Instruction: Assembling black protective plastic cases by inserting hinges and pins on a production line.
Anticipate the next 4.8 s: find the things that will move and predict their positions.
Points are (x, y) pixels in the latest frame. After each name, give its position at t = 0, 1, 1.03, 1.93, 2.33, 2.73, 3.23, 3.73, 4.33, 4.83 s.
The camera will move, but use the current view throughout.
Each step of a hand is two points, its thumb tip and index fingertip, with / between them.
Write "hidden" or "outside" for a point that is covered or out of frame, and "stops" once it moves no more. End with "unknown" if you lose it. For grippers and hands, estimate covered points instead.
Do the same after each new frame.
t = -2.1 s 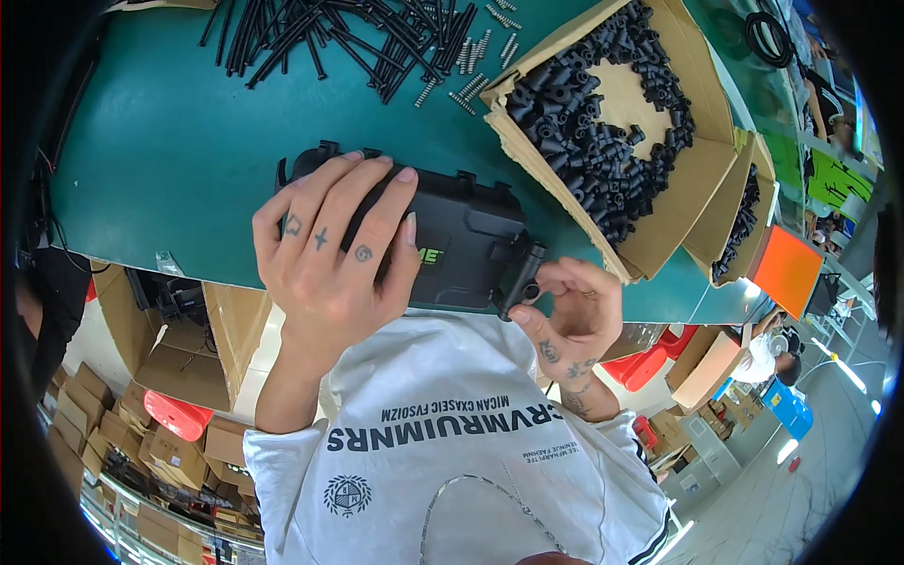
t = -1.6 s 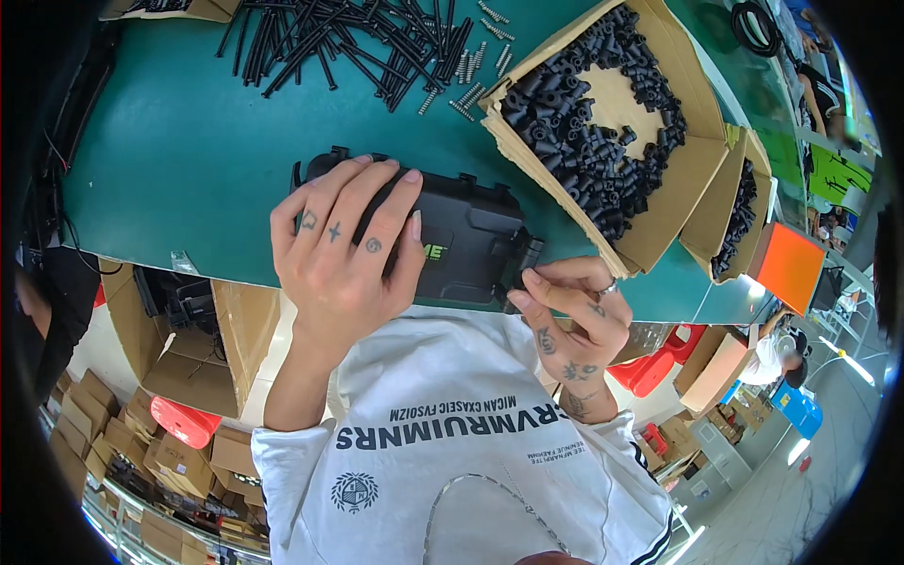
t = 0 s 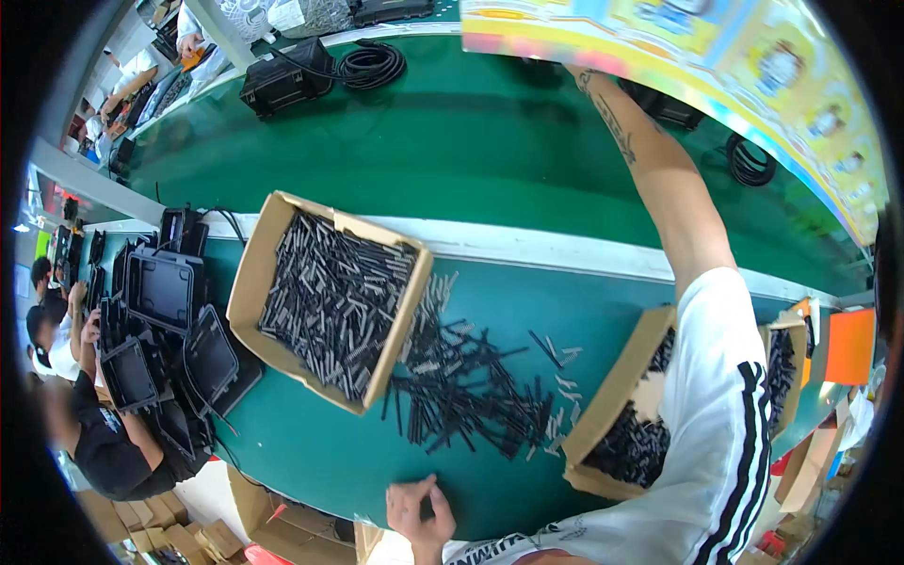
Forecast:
black plastic case: (540, 61) (499, 23) (499, 23) (499, 23) (499, 23) (499, 23) (499, 23) hidden hidden hidden
bunch of small metal springs: hidden hidden hidden (568, 357) (665, 387) (686, 380) (660, 383) (652, 394) (626, 419) (649, 413)
long black pin: hidden hidden hidden (522, 381) hidden hidden hidden (619, 395) (616, 424) (619, 417)
left hand: (433, 487)/(432, 479) (444, 470)/(448, 466) (444, 470)/(448, 466) (516, 407)/(517, 385) (550, 340)/(537, 328) (538, 334)/(530, 329) (546, 343)/(554, 328) (600, 400)/(601, 389) (606, 421)/(615, 421) (625, 435)/(639, 434)
right hand: (550, 66)/(573, 71) (461, 269)/(448, 264) (458, 267)/(444, 264) (585, 364)/(582, 353) (673, 388)/(666, 395) (694, 362)/(690, 391) (674, 382)/(655, 392) (648, 402)/(650, 392) (637, 418)/(642, 412) (629, 432)/(632, 424)

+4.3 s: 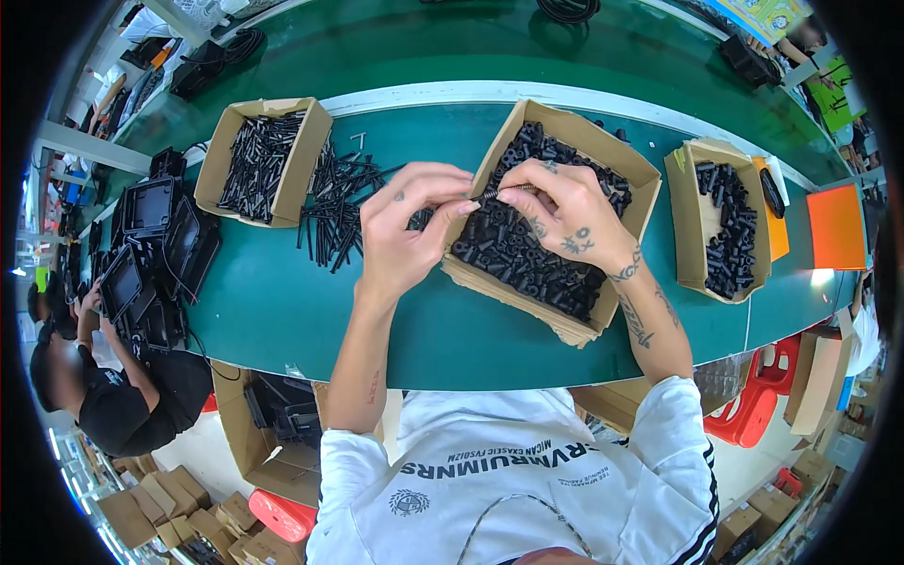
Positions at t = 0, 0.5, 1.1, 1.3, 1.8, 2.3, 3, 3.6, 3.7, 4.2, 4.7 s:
bunch of small metal springs: (490, 198) (514, 189) (544, 179) (510, 183) hidden hidden hidden (508, 237) (506, 241) (483, 256) (463, 285)
long black pin: hidden hidden hidden hidden hidden hidden hidden hidden (338, 265) (407, 280) (450, 296)
long black pin: hidden hidden hidden hidden hidden hidden hidden hidden hidden (410, 281) (461, 296)
left hand: (468, 200)/(466, 189) (497, 219)/(499, 202) (480, 199)/(469, 178) (484, 204)/(474, 182) (471, 205)/(477, 188) (249, 190)/(244, 184) (323, 249)/(315, 243) (340, 267)/(331, 262) (337, 270)/(332, 264) (395, 297)/(387, 289) (443, 310)/(433, 300)
right hand: (503, 197)/(507, 190) (495, 209)/(507, 211) (534, 150)/(529, 181) (513, 167)/(517, 194) (510, 176)/(526, 190) (520, 190)/(498, 187) (511, 205)/(496, 218) (503, 218)/(524, 238) (501, 221)/(529, 241) (492, 256)/(488, 247) (473, 287)/(469, 274)

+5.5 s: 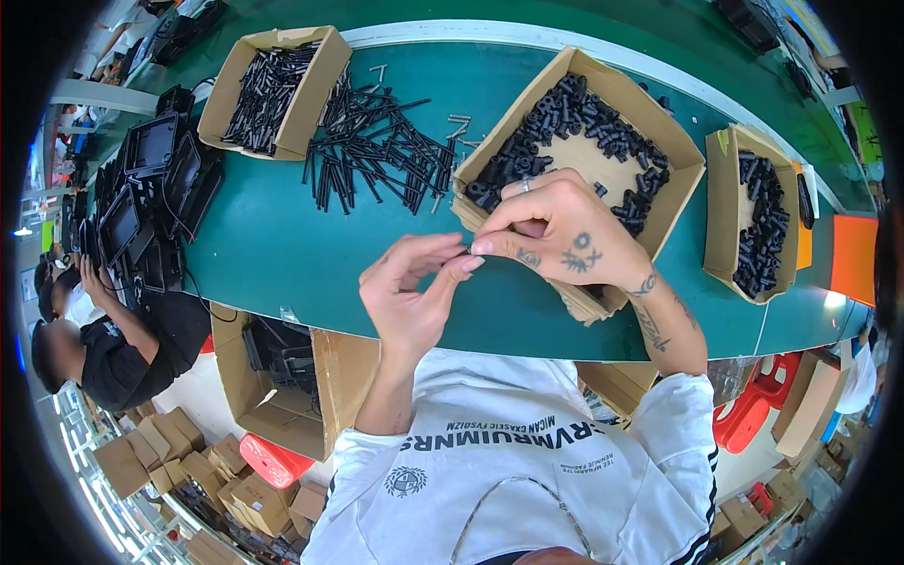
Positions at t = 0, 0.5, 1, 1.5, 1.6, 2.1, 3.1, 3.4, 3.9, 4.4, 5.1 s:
long black pin: hidden hidden (472, 242) (485, 227) (484, 228) (473, 230) (460, 237) (458, 226) (451, 228) (455, 231) hidden
small metal spring: hidden (421, 278) (421, 278) (421, 278) (421, 278) (424, 269) (428, 250) (427, 236) (463, 228) (469, 248) hidden
left hand: (467, 258)/(455, 240) (459, 253)/(459, 233) (441, 263)/(438, 254) (256, 119)/(247, 114) (266, 121)/(255, 114) (411, 310)/(415, 297) (417, 250)/(416, 238) (417, 237)/(409, 215) (448, 232)/(437, 202) (455, 240)/(461, 218) (253, 136)/(245, 131)
right hand: (483, 255)/(483, 239) (486, 235)/(489, 224) (487, 233)/(488, 223) (496, 214)/(497, 210) (498, 212)/(498, 208) (497, 223)/(491, 217) (500, 233)/(493, 220) (496, 218)/(487, 209) (500, 234)/(491, 225) (487, 263)/(511, 241) (530, 156)/(522, 156)

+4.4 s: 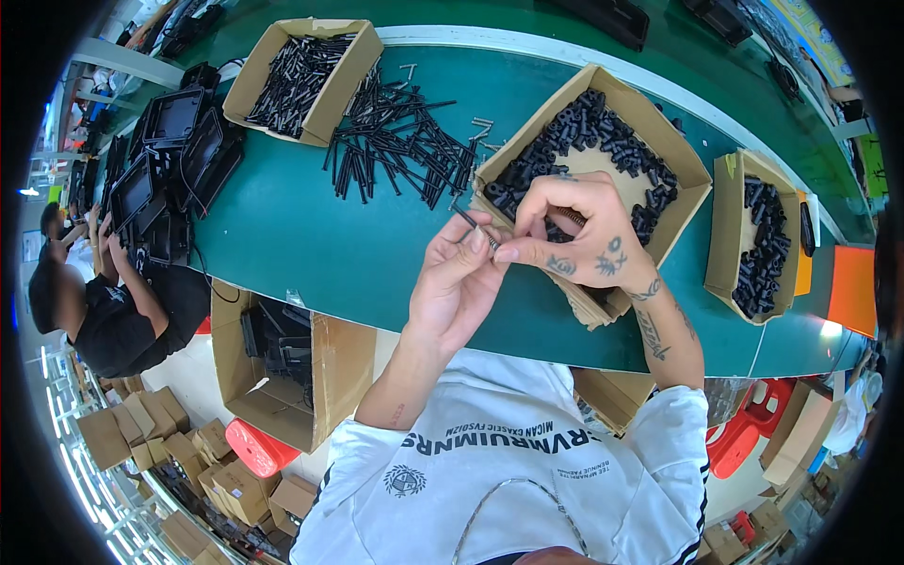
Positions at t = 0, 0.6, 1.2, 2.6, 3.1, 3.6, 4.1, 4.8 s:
black plastic case: (600, 17) (600, 17) outside (428, 263) stops
bunch of small metal springs: hidden hidden hidden hidden (597, 162) (527, 212) (521, 220) (496, 246)
long black pin: hidden hidden hidden hidden hidden (472, 218) (475, 224) (487, 250)
left hand: (473, 234)/(479, 214) (278, 118)/(270, 113) (285, 146)/(279, 140) (406, 205)/(396, 168) (395, 152)/(392, 144) (429, 227)/(428, 213) (431, 234)/(429, 218) (482, 257)/(482, 236)
right hand: (502, 257)/(525, 239) (549, 161)/(541, 161) (591, 29)/(599, 22) (655, 121)/(627, 105) (604, 147)/(592, 145) (540, 221)/(538, 203) (530, 228)/(532, 208) (503, 254)/(505, 235)

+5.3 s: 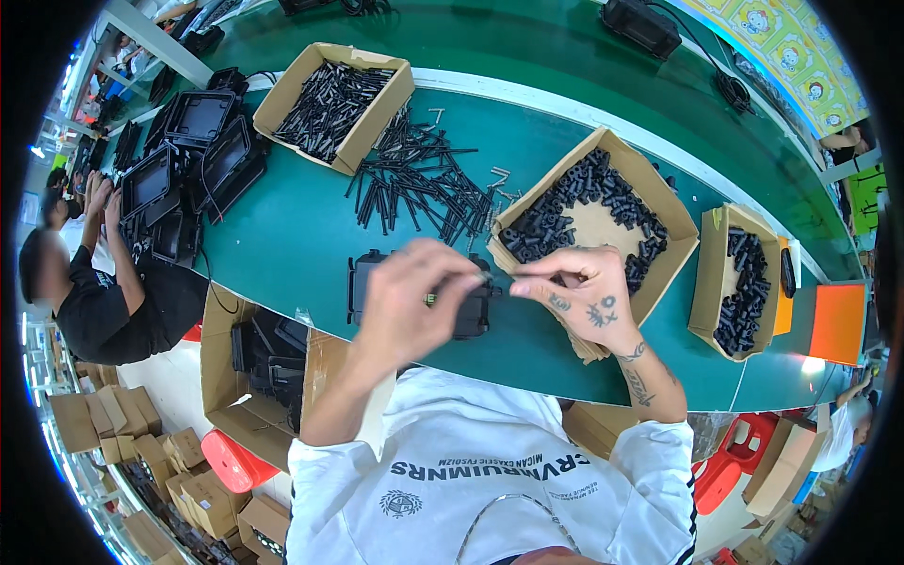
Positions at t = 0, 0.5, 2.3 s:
bunch of small metal springs: (561, 248) (604, 217) (559, 237)
left hand: (461, 272)/(459, 266) (323, 147)/(316, 146) (503, 244)/(521, 232)
right hand: (518, 289)/(521, 274) (602, 227)/(582, 195) (570, 242)/(569, 226)

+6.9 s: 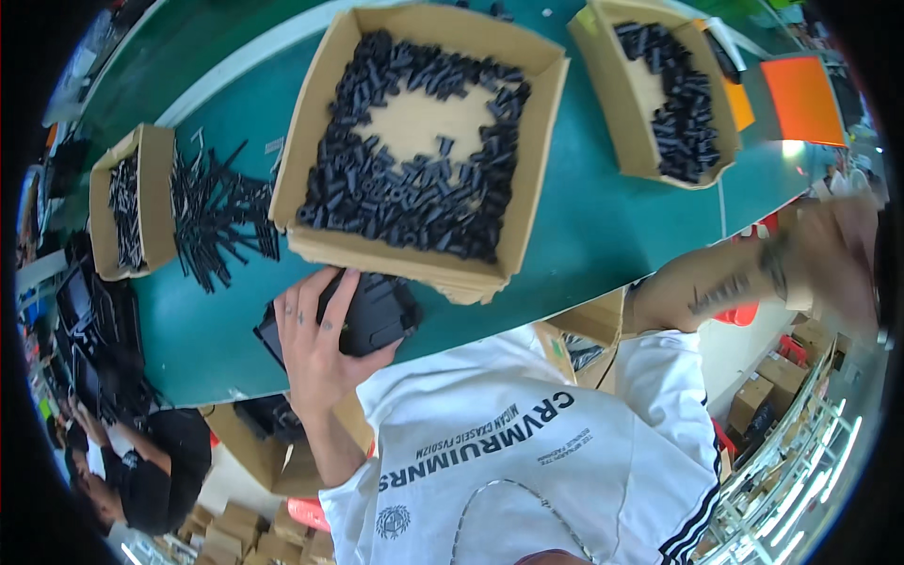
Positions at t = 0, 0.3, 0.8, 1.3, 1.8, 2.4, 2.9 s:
black plastic case: (353, 316) (343, 321) (267, 395) stops
black plastic hinge piece: hidden (655, 62) (654, 51) outside (295, 173) (285, 166) (290, 173)
left hand: (385, 333)/(357, 271) (395, 333)/(360, 271) (449, 168)/(464, 131) (439, 123)/(440, 104) (286, 207)/(250, 184) (277, 208)/(253, 191) (280, 211)/(264, 196)

